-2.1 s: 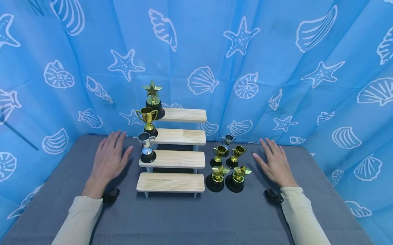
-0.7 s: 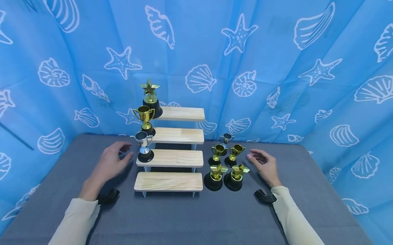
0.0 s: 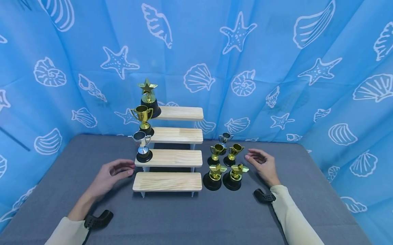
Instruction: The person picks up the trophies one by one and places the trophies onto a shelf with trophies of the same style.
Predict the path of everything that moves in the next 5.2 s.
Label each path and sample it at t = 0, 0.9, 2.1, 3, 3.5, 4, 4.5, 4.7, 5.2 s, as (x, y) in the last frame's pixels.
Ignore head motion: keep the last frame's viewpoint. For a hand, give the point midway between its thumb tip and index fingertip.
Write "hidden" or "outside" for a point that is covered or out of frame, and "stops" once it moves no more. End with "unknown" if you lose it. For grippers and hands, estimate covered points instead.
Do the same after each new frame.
left hand: (137, 165) (142, 181) stops
right hand: (251, 154) (252, 153) (252, 160) (249, 163) (245, 167) (242, 170) (240, 176) stops

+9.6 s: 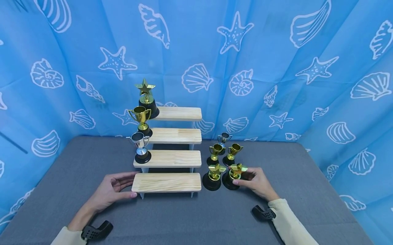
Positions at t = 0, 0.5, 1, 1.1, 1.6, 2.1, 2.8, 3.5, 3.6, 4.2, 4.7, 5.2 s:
gold star trophy with black base: (233, 177) (234, 176) (235, 174) (237, 174) (242, 166) (247, 158) (238, 144) (220, 127) (218, 125) (213, 118) (206, 115) (198, 111)
right hand: (237, 177) (237, 176) (240, 172) (241, 171) (246, 166) (249, 157) (240, 142) (222, 126) (220, 124) (215, 117) (208, 113) (200, 110)

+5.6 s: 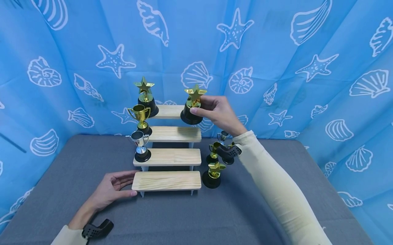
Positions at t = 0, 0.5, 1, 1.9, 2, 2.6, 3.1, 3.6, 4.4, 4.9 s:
gold star trophy with black base: (193, 106) (188, 105) (186, 104) (181, 102) (180, 102) (176, 102) (173, 101) (171, 100) stops
right hand: (194, 105) (189, 104) (187, 103) (183, 100) (181, 100) (177, 100) (175, 99) (173, 99) stops

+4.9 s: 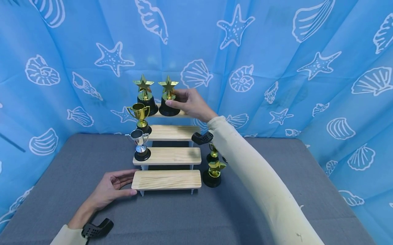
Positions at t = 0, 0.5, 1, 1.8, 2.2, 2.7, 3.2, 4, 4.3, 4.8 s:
right hand: (170, 97) (170, 98) (174, 96) (191, 96) (200, 105) (209, 118) (218, 132) (227, 150) (226, 159) (223, 166)

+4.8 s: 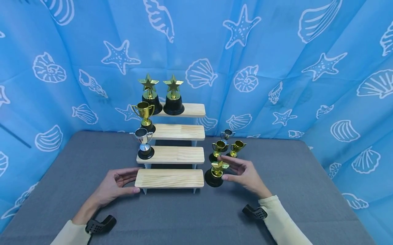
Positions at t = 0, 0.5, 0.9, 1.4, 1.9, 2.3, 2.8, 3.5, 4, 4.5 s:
right hand: (226, 166) (222, 170) (220, 171) (220, 172) (219, 173) (219, 173) (220, 172) (219, 172) (219, 171) (221, 168)

